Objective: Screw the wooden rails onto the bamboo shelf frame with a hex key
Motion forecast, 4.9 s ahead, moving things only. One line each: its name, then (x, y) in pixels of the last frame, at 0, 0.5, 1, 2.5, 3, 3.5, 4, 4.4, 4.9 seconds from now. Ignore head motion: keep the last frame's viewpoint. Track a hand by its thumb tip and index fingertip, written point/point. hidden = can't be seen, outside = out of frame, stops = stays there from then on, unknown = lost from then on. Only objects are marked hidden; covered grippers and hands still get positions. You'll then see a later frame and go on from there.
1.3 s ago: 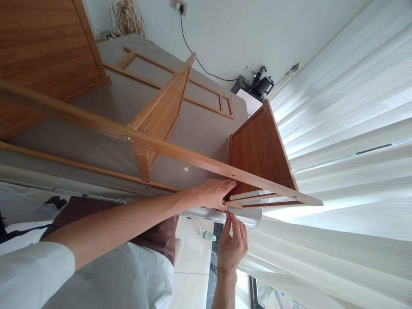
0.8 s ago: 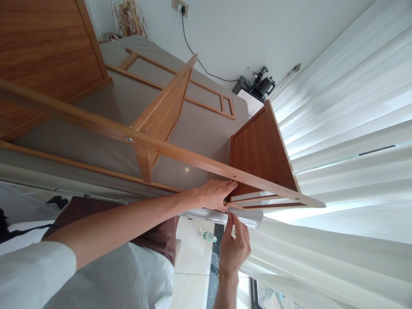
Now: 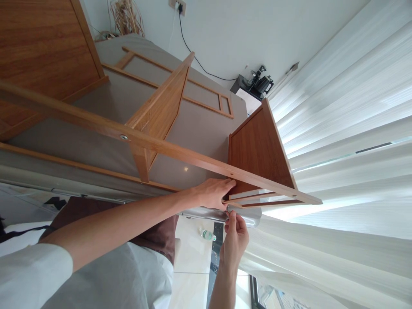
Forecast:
right hand: (235, 213)/(232, 216) (231, 216)/(232, 214) (232, 216)/(232, 213) (229, 219)/(230, 214) (229, 218)/(230, 213) (230, 218)/(232, 213) (232, 215)/(232, 215) (234, 212)/(232, 215) (238, 215)/(236, 217)

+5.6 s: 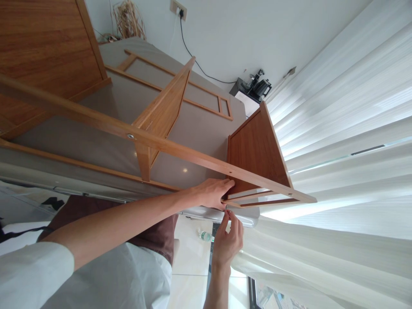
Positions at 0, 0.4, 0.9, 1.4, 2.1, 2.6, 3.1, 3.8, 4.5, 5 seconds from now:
right hand: (226, 216)/(228, 211) (231, 213)/(231, 214) (234, 214)/(233, 216) (230, 213)/(232, 213) (230, 213)/(230, 214) (233, 211)/(230, 215) (236, 213)/(235, 217) (228, 215)/(229, 211) stops

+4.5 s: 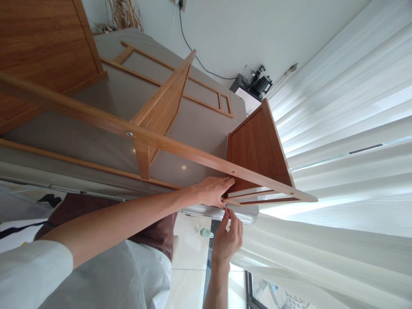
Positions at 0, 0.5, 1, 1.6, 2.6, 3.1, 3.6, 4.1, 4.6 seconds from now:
right hand: (227, 215)/(228, 210) (228, 215)/(229, 210) (230, 211)/(231, 211) (232, 211)/(232, 213) (232, 209)/(231, 211) (234, 210)/(233, 215) (231, 211)/(232, 211) (232, 209)/(232, 211) (235, 212)/(235, 213)

